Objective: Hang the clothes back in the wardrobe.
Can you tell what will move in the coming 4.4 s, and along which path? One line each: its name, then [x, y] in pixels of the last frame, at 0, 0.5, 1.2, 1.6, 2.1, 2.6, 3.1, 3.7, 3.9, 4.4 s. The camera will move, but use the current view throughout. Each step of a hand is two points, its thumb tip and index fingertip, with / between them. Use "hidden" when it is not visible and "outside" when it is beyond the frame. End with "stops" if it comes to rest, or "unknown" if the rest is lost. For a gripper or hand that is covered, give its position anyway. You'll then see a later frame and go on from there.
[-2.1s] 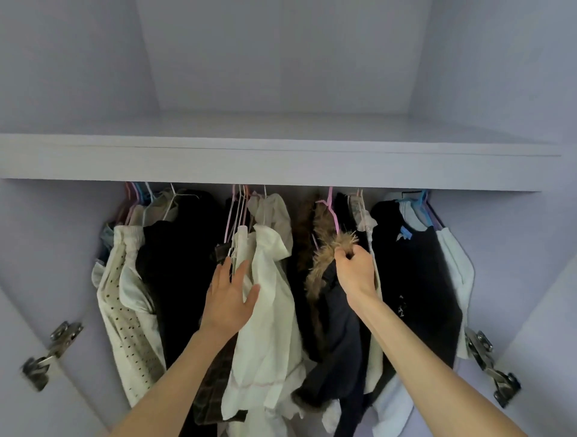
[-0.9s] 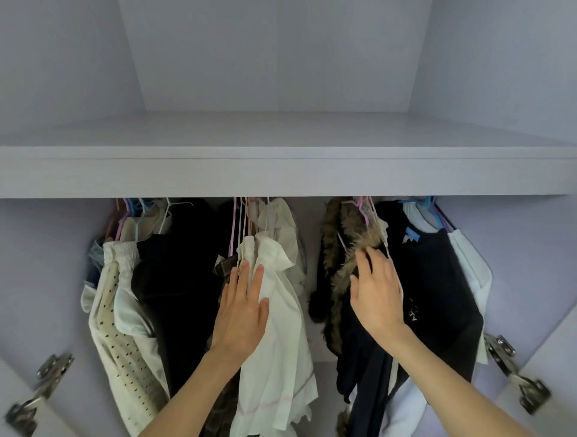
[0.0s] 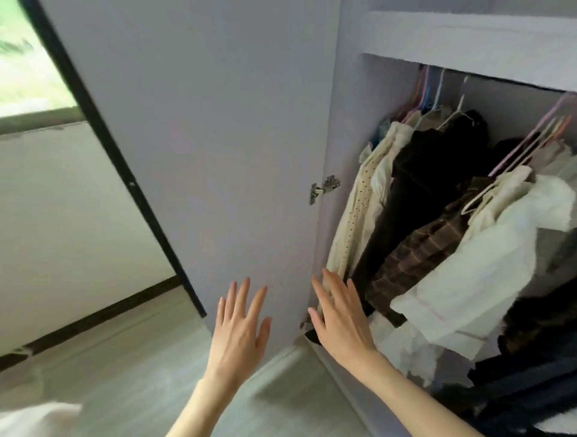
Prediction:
white lettered T-shirt on hanger: [27, 423] [27, 423] [27, 423] [27, 423] [27, 423] hidden hidden hidden hidden outside
left hand: [266, 316]/[260, 288] outside unknown
right hand: [308, 309]/[316, 279] outside outside outside unknown

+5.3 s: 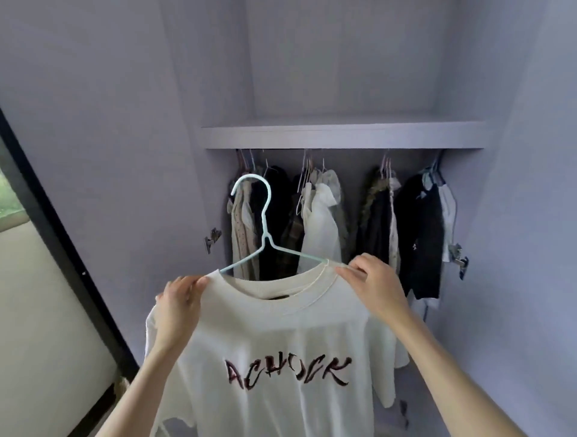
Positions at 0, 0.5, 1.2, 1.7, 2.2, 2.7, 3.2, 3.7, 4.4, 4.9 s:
dark jacket with fur trim: [376, 221] [376, 221] [376, 221] [376, 221] [376, 221] [389, 229] [371, 235] [362, 233] [378, 225] [367, 224]
white lettered T-shirt on hanger: [284, 378] [409, 410] [428, 324] [410, 346] [401, 326] [413, 312] [421, 304] [401, 248] [415, 245] [411, 244]
left hand: [202, 277]/[205, 283] [299, 309]/[301, 293] [361, 249]/[362, 240] [381, 240]/[382, 231] [373, 232]/[378, 218] [410, 219]/[415, 209] [370, 214]/[373, 208] [372, 207]/[366, 191] [382, 212]/[374, 196] [380, 225]/[377, 205]
right hand: [336, 268]/[353, 280] [439, 330]/[448, 349] [452, 261]/[456, 274] [428, 288]/[430, 297] [422, 271]/[420, 281] [433, 263]/[430, 272] [440, 253]/[442, 259] [426, 198]/[423, 207] [446, 197]/[445, 203] [425, 224]/[432, 212]

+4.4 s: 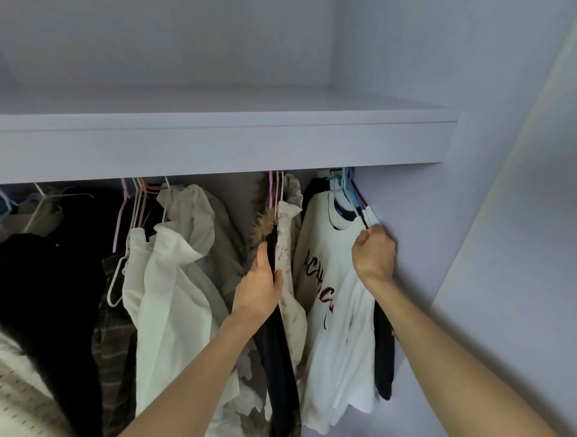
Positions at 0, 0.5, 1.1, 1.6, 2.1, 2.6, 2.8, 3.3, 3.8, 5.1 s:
dark jacket with fur trim: [273, 329] [255, 344] stops
left hand: [278, 268]/[262, 239] [278, 301]/[268, 260] outside unknown
right hand: [369, 230]/[367, 237] [346, 281]/[354, 258] outside/[98, 416] unknown

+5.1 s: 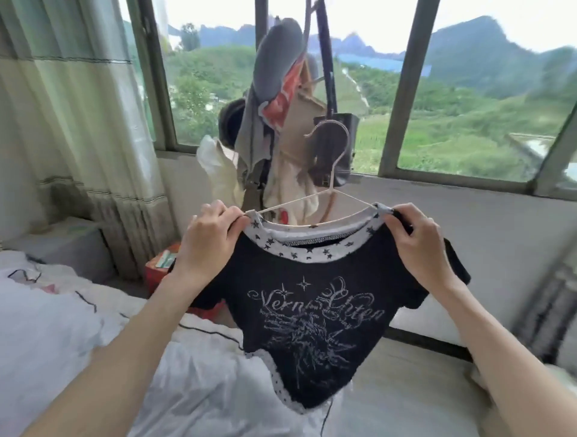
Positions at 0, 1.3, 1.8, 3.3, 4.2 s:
black printed T-shirt on hanger: [316, 315] outside outside hidden hidden
left hand: [247, 217]/[239, 222] outside outside unknown

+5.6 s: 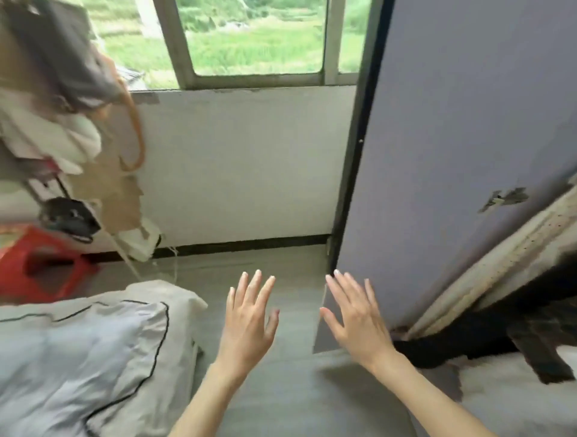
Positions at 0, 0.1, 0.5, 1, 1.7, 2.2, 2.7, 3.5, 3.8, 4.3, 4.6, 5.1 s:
cream floral button shirt on hanger: hidden hidden hidden hidden hidden hidden hidden outside outside [102, 319] [244, 325] outside
left hand: [273, 308]/[270, 280] [216, 323]/[213, 295] outside outside unknown
right hand: [322, 307]/[328, 282] [262, 310]/[269, 285] [10, 385]/[37, 357] outside unknown

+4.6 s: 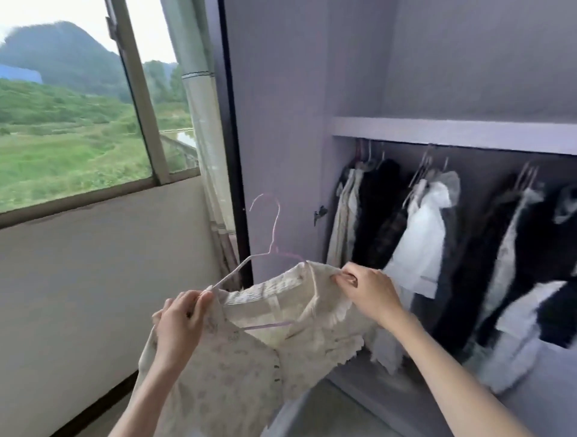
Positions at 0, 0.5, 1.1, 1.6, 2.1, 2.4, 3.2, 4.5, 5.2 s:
cream floral button shirt on hanger: [248, 374] [427, 395] [487, 315] [469, 256] [477, 249] [486, 255] [499, 238] hidden hidden
left hand: [211, 288]/[211, 302] [360, 295]/[361, 283] [418, 254]/[420, 246] [430, 212]/[422, 197] [438, 208]/[434, 192] [439, 206]/[437, 192] [376, 228]/[369, 215] unknown
right hand: [334, 270]/[344, 279] [485, 330]/[498, 346] [495, 249]/[502, 260] [493, 201]/[491, 209] [508, 194]/[502, 200] [517, 205]/[520, 211] [406, 231]/[411, 211] unknown

